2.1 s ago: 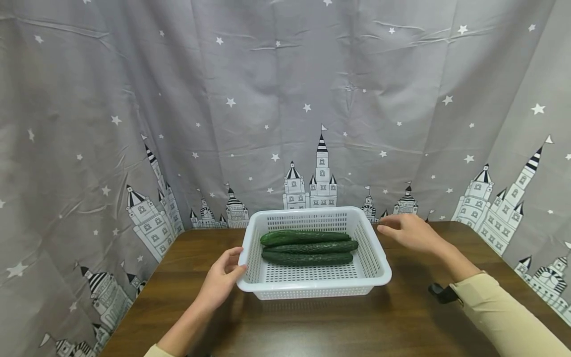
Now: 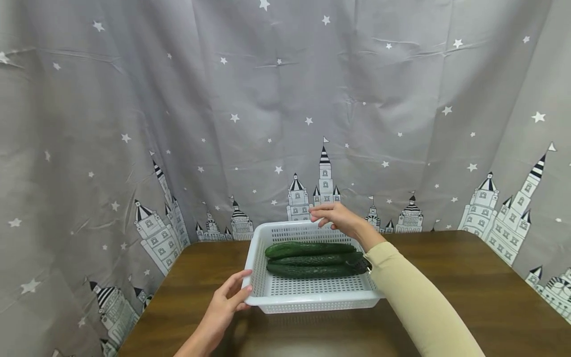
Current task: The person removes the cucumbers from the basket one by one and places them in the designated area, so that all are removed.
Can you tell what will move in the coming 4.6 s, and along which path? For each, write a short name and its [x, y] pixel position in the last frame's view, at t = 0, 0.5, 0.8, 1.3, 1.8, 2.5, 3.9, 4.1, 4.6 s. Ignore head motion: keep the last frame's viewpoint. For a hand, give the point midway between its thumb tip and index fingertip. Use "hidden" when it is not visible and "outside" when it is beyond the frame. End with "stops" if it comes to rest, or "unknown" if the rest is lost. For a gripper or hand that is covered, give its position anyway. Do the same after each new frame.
right hand: [300, 211] [300, 224] [303, 229] [307, 236] [309, 241] stops

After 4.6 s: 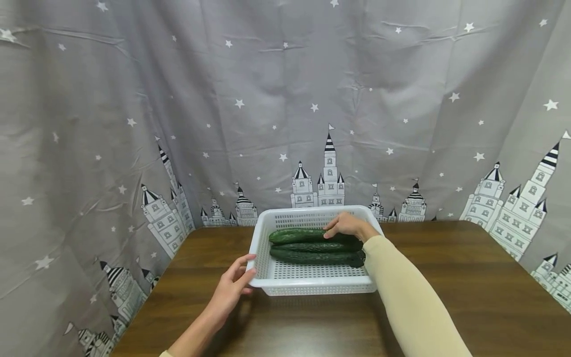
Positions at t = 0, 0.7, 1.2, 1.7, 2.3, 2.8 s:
green cucumber: [314, 235] [315, 234] [317, 223] [325, 215] [342, 206] [363, 202]
right hand: [312, 233] [314, 229] [316, 221] [324, 214] [342, 205] [363, 203]

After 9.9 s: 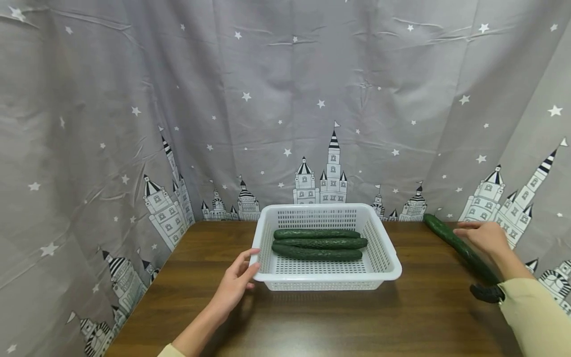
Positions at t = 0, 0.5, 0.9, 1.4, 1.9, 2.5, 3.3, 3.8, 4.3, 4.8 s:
right hand: [444, 225] [431, 215] [417, 207] [392, 204] [369, 205] [343, 211] [321, 218] [316, 222] [316, 227] [318, 233]

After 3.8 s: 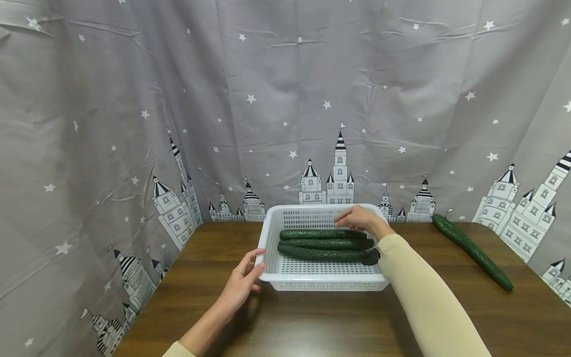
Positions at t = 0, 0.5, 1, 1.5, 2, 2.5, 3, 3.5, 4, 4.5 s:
right hand: [324, 222] [324, 228] [326, 234] [325, 237] [323, 237] [324, 238] [324, 238] [323, 239] [323, 238] [323, 233]

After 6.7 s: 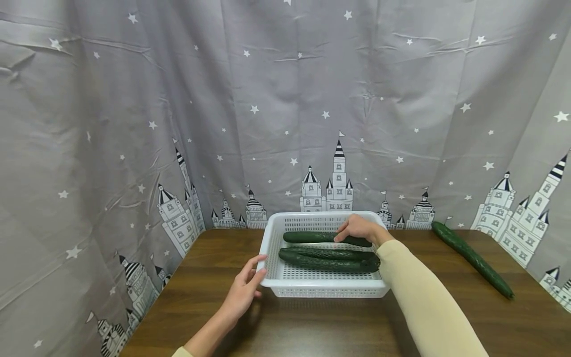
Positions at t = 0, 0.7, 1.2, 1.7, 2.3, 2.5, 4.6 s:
green cucumber: [327, 237] [336, 218] [354, 210] [380, 205] [408, 209] [416, 214] [453, 254]
right hand: [323, 236] [332, 219] [351, 211] [376, 207] [403, 213] [412, 217] [443, 258]

